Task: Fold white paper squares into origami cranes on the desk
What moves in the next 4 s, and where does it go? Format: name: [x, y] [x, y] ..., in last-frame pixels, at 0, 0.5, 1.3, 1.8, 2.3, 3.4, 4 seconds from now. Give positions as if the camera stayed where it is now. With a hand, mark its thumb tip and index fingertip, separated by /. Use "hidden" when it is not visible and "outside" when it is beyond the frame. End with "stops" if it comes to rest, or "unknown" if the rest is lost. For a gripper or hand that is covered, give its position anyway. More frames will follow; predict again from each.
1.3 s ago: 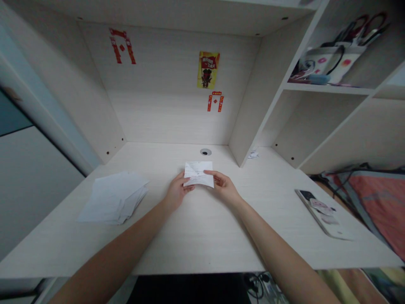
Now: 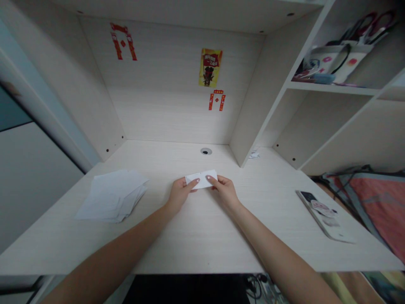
left hand: [200, 180]/[200, 179] [201, 180]/[201, 181] [201, 180]/[201, 181] [203, 185]/[203, 183] [201, 183]/[203, 182] [200, 181]/[200, 179] [208, 194]/[209, 190]
right hand: [208, 178]/[207, 182] [210, 177]/[209, 184] [209, 177]/[211, 186] [210, 177]/[211, 185] [204, 182]/[205, 187] [222, 169]/[220, 173] [209, 178]/[209, 182]

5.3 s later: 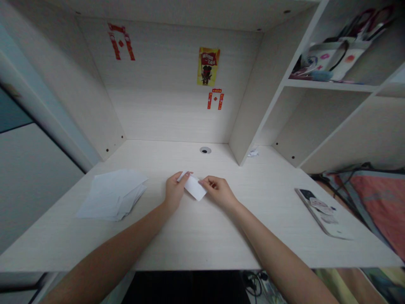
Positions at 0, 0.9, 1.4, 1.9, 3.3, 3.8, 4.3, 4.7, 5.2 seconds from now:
folded white paper square: [194, 187] [194, 179] [194, 175] [193, 177] [200, 173] [204, 177] [203, 183] [203, 185] [204, 187]
left hand: [189, 173]/[191, 174] [186, 171]/[189, 171] [198, 178]/[198, 169] [200, 182]/[199, 176] [194, 178]/[197, 175] [196, 177]/[197, 170] [202, 183]/[203, 183] [201, 183]/[202, 186] [204, 187]/[205, 190]
right hand: [202, 182]/[205, 190] [206, 179]/[207, 169] [200, 187]/[200, 175] [201, 188]/[200, 175] [207, 177]/[207, 177] [208, 177]/[214, 171] [205, 180]/[210, 170] [208, 176]/[207, 172] [207, 177]/[206, 176]

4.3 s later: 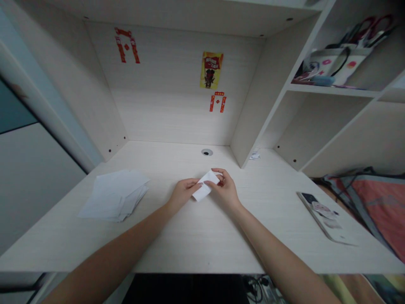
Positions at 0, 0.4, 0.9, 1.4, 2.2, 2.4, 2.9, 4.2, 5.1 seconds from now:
left hand: [204, 185]/[205, 185] [203, 185]/[204, 188] [206, 188]/[207, 192] [205, 187]/[206, 195] [205, 187]/[205, 194] [203, 186]/[206, 188] stops
right hand: [207, 182]/[212, 172] [210, 178]/[209, 174] [209, 179]/[208, 178] [209, 179]/[208, 178] [209, 179]/[208, 177] [210, 178]/[208, 181] [210, 178]/[210, 183] [210, 180]/[208, 182] [220, 171]/[217, 175]

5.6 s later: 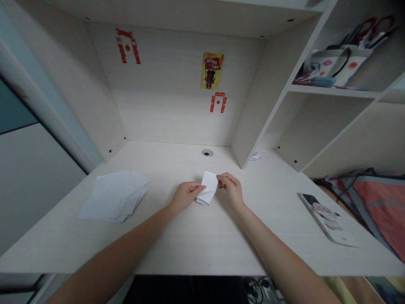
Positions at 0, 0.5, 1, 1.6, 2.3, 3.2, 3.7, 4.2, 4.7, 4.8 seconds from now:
folded white paper square: [207, 187] [203, 182] [201, 184] [200, 184] [200, 184] [201, 184] [200, 183] [196, 187] [174, 169] [186, 175]
left hand: [205, 188]/[208, 189] [200, 182]/[203, 185] [202, 183]/[201, 191] [202, 183]/[201, 191] [202, 183]/[202, 191] [202, 183]/[200, 192] [200, 181]/[198, 191] [201, 183]/[201, 186] [179, 164]/[181, 165] [189, 170]/[190, 172]
right hand: [218, 176]/[218, 182] [208, 180]/[209, 190] [207, 184]/[209, 192] [206, 185]/[209, 194] [206, 185]/[208, 193] [206, 184]/[208, 189] [206, 183]/[208, 193] [203, 187]/[207, 195] [198, 197]/[202, 204] [205, 186]/[202, 194]

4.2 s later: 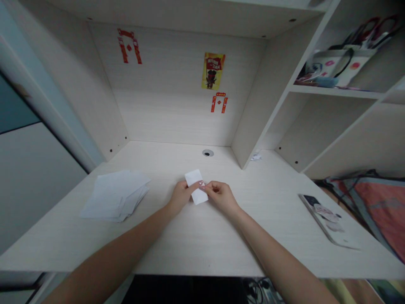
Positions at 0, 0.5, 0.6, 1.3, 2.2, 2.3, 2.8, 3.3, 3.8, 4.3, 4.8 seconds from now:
folded white paper square: [197, 187] [175, 169] [186, 175] [201, 179] [206, 186] [203, 181] [205, 181] stops
left hand: [202, 183]/[201, 186] [179, 164]/[182, 165] [189, 170]/[190, 172] [207, 191]/[207, 192] [209, 198]/[207, 201] [208, 193]/[206, 194] [199, 179]/[202, 186] [205, 186]/[203, 180] stops
right hand: [203, 187]/[207, 195] [198, 197]/[202, 204] [205, 186]/[202, 194] [208, 183]/[207, 186] [228, 169]/[223, 169] [219, 173]/[215, 172] [210, 180]/[210, 187] [205, 184]/[205, 174] stops

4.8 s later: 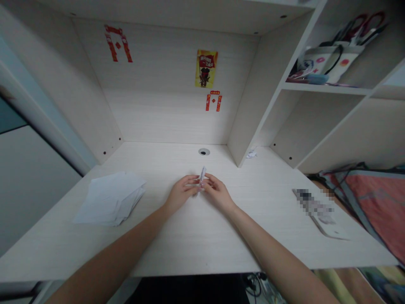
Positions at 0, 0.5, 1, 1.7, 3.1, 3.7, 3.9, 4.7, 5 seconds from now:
left hand: [201, 188]/[198, 179] [199, 186]/[200, 180] [194, 181]/[195, 178] [197, 181]/[193, 169] [194, 180]/[194, 175] [198, 184]/[193, 180] [199, 185]/[195, 178] [199, 186]/[189, 170] [200, 186]/[194, 168]
right hand: [202, 184]/[200, 175] [205, 188]/[201, 178] [208, 180]/[204, 176] [211, 180]/[209, 175] [204, 184]/[203, 173] stops

